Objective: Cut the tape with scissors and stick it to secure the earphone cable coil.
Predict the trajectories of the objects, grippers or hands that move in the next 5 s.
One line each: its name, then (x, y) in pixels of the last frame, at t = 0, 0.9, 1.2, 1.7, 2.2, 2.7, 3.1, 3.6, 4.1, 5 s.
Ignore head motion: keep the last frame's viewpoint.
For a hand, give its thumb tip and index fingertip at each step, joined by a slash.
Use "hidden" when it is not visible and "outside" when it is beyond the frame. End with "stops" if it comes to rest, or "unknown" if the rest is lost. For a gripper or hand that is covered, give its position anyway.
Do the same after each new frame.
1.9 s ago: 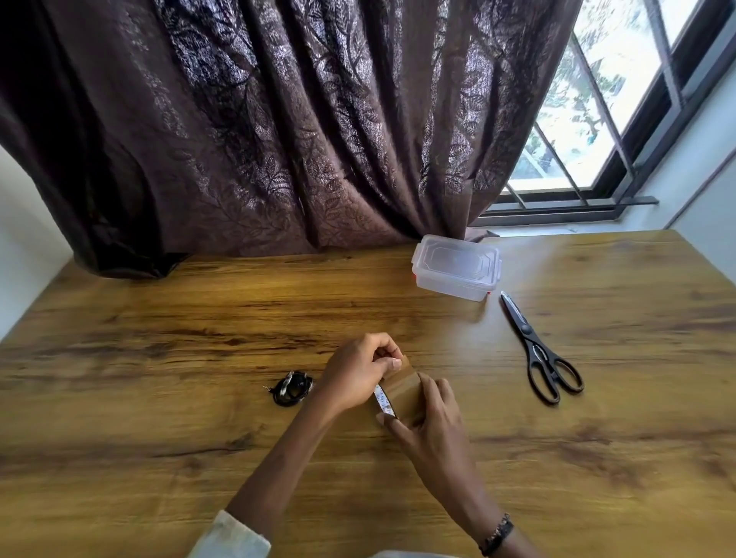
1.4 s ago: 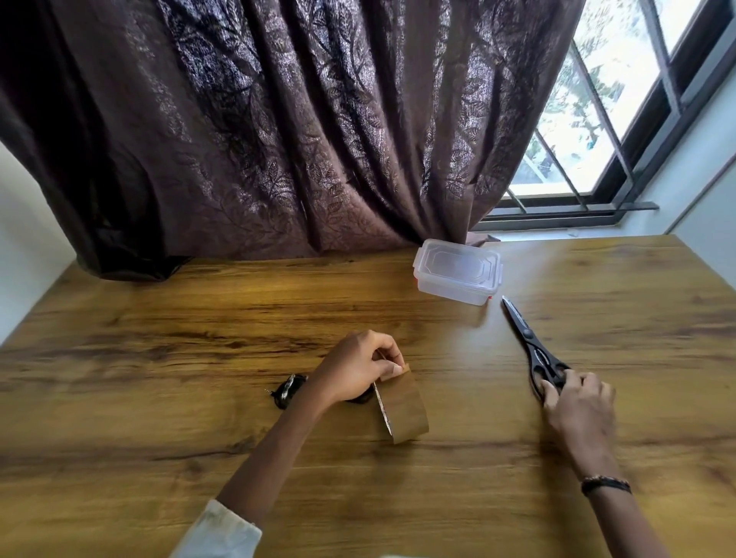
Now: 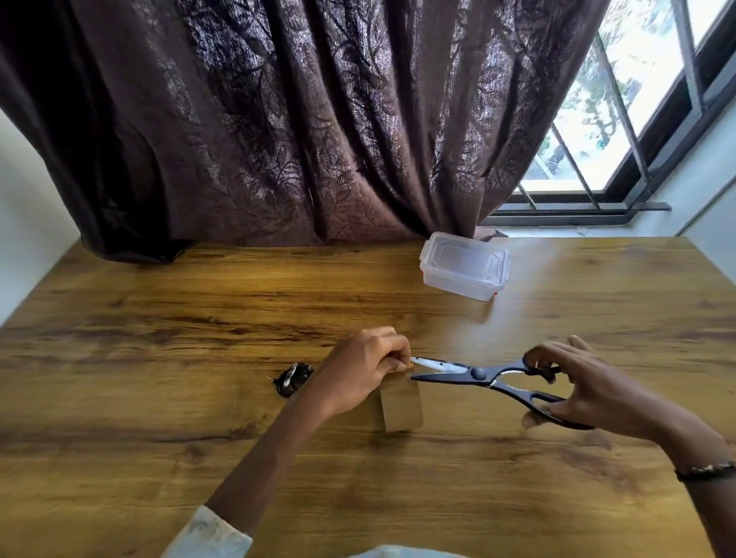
brown tape roll: (401, 403) (418, 406) (417, 395) (412, 403) (412, 409) (407, 404) (409, 396) (399, 396) (406, 397) (404, 401)
black-handled scissors: (492, 377) (501, 384) (483, 359) (447, 347) (452, 354) (484, 357) (525, 350) (508, 372) (508, 369) (471, 368)
left hand: (406, 360)/(411, 361) (411, 359)/(412, 361) (401, 356)/(403, 360) (390, 347)/(393, 352) (388, 342)/(387, 347) (406, 348)/(407, 352) (409, 343)/(415, 349) (416, 344)/(418, 348) (414, 349)/(415, 353) (416, 352)/(417, 356)
right hand: (526, 430)/(528, 378) (528, 430)/(533, 402) (446, 403)/(455, 388) (409, 386)/(426, 381) (413, 396)/(432, 391) (467, 408)/(494, 392) (552, 401)/(574, 358) (543, 427)/(553, 373) (540, 428)/(559, 375) (498, 412)/(515, 367)

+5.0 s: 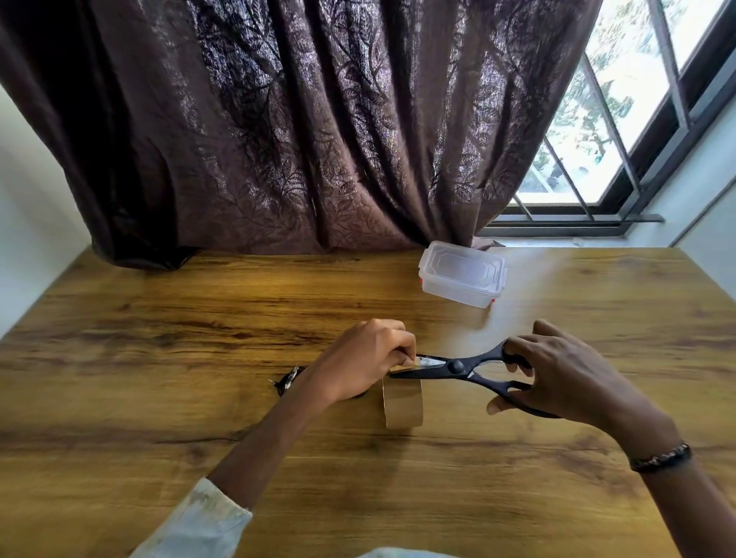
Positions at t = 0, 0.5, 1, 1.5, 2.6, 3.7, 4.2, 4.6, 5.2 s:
brown tape roll: (403, 402) (400, 403) (403, 401) (400, 397) (400, 397) (431, 340) (399, 331) stops
black-handled scissors: (467, 369) (470, 370) (473, 367) (474, 368) (492, 365) stops
small piece of brown tape: hidden hidden hidden (408, 331) (394, 318) (374, 328) (353, 379) (360, 403) (378, 374)
left hand: (414, 353)/(415, 357) (416, 354)/(418, 357) (419, 350)/(420, 355) (408, 320)/(410, 325) (389, 313)/(397, 313) (369, 323)/(369, 324) (355, 373)/(341, 372) (342, 409)/(332, 403) (348, 359)/(349, 350)
right hand: (493, 411)/(510, 369) (492, 403)/(524, 377) (499, 398)/(538, 379) (497, 401)/(521, 383) (504, 400)/(528, 394) (427, 379)/(416, 351) (357, 369)/(355, 373) (357, 395)/(355, 401) (382, 361)/(380, 362)

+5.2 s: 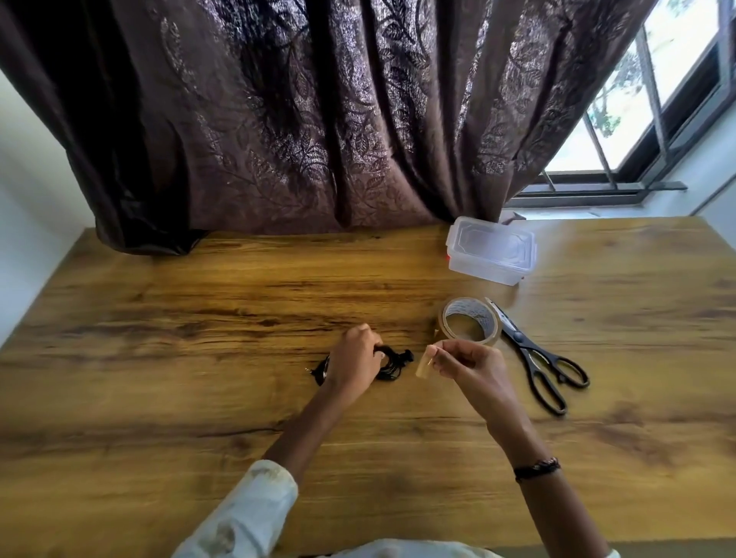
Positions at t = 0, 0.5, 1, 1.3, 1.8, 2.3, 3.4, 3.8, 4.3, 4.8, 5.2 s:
coiled black earphone cable: (389, 362) (389, 351) (404, 326) (402, 323) (407, 324) (407, 329) (414, 324) (412, 329) stops
small piece of brown tape: (425, 362) (430, 341) (410, 285) (407, 290) (411, 294) (413, 296) (416, 297) (417, 297) (414, 293) (409, 295) (409, 296)
left hand: (383, 344)/(382, 334) (386, 338)/(385, 334) (409, 315)/(406, 310) (409, 309)/(404, 301) (412, 305)/(409, 298) (416, 303)/(414, 299) (424, 313)/(419, 293) (417, 303)/(415, 297) (411, 303)/(409, 296) (406, 292)/(407, 292) (406, 298)/(413, 293)
right hand: (429, 350)/(427, 350) (434, 331)/(431, 334) (417, 277)/(412, 276) (409, 282)/(405, 286) (416, 285)/(406, 287) (415, 285)/(410, 288) (422, 283)/(416, 285) (420, 285)/(417, 287) (422, 286)/(419, 290) (420, 292)/(416, 287) (426, 298)/(421, 293)

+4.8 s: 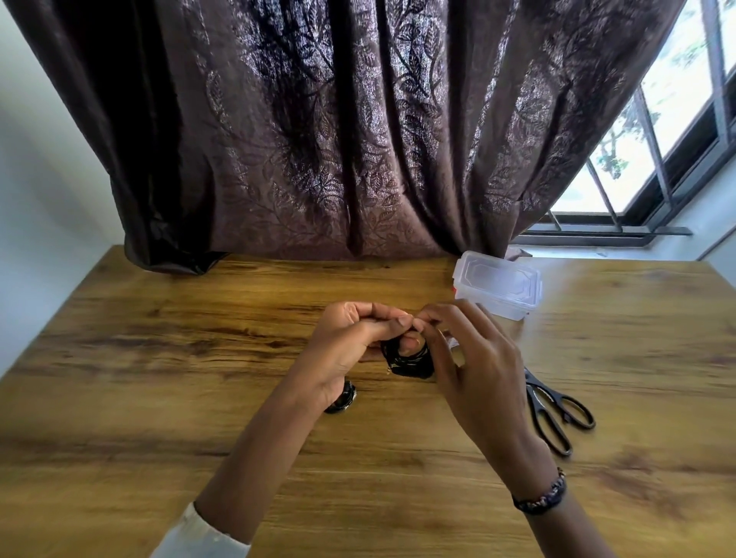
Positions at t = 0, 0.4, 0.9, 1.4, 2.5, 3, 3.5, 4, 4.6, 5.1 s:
brown tape roll: (465, 362) (465, 362) (465, 362) (465, 362) (465, 362) (465, 362) (465, 362) (465, 362) (465, 362) (496, 364)
coiled black earphone cable: (409, 352) (412, 354) (411, 339) (414, 332) (410, 340) (406, 356) (391, 404) (394, 404) (394, 404) (415, 409)
small piece of brown tape: (414, 323) (413, 325) (415, 313) (416, 308) (413, 310) hidden hidden hidden hidden hidden
left hand: (411, 320)/(412, 321) (411, 327)/(418, 322) (414, 309)/(415, 304) (418, 299)/(417, 292) (407, 297)/(411, 302) (402, 340)/(395, 325) (386, 393)/(381, 384) (388, 393)/(383, 383) (393, 387)/(383, 377) (426, 366)/(425, 359)
right hand: (424, 322)/(421, 316) (429, 328)/(425, 322) (419, 340)/(419, 318) (433, 310)/(429, 282) (427, 315)/(403, 329) (414, 332)/(401, 343) (405, 391)/(402, 390) (411, 390)/(404, 388) (413, 392)/(404, 390) (453, 371)/(446, 361)

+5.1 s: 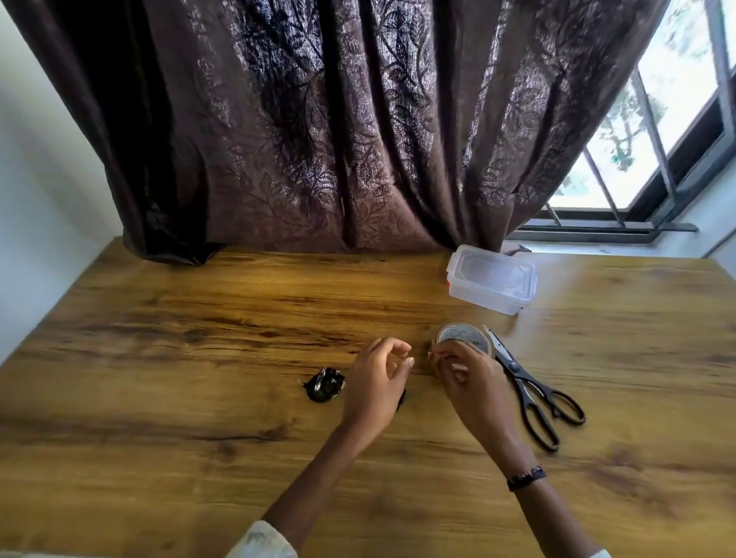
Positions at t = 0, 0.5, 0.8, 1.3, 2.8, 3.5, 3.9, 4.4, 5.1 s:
brown tape roll: (462, 346) (465, 348) (463, 349) (460, 348) (458, 409) stops
black-handled scissors: (519, 376) (519, 376) (519, 376) (519, 376) (519, 376) (517, 379) (498, 365) stops
left hand: (411, 356)/(411, 350) (433, 346)/(438, 342) (416, 342)/(431, 340) (411, 347)/(422, 343) (465, 372)/(461, 362) (464, 372)/(463, 365) (463, 370)/(460, 366) (460, 372)/(457, 369) (463, 354)/(455, 353)
right hand: (439, 362)/(432, 352) (455, 370)/(449, 354) (467, 366)/(458, 354) (447, 385)/(449, 369) (458, 406)/(453, 404) (525, 410)/(550, 418) (484, 403)/(477, 412) (457, 415)/(467, 409) (455, 419)/(468, 411)

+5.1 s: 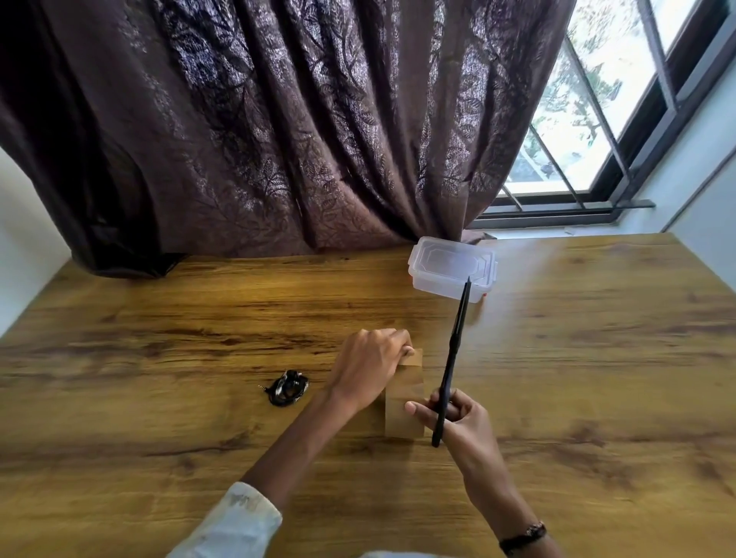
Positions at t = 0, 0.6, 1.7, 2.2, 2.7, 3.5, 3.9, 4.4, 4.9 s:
brown tape roll: (405, 405) (406, 412) (407, 415) (408, 415) (409, 415) (410, 414) (411, 411) (416, 421) (416, 421)
black-handled scissors: (452, 358) (451, 375) (501, 377) (489, 367) (472, 368) (468, 365) (469, 363) (491, 367) (474, 352)
right hand: (407, 410)/(423, 401) (408, 434)/(427, 424) (542, 424)/(543, 385) (534, 412)/(535, 374) (513, 406)/(519, 371) (514, 387)/(511, 367) (510, 384)/(516, 368) (515, 401)/(528, 403) (478, 394)/(496, 399)

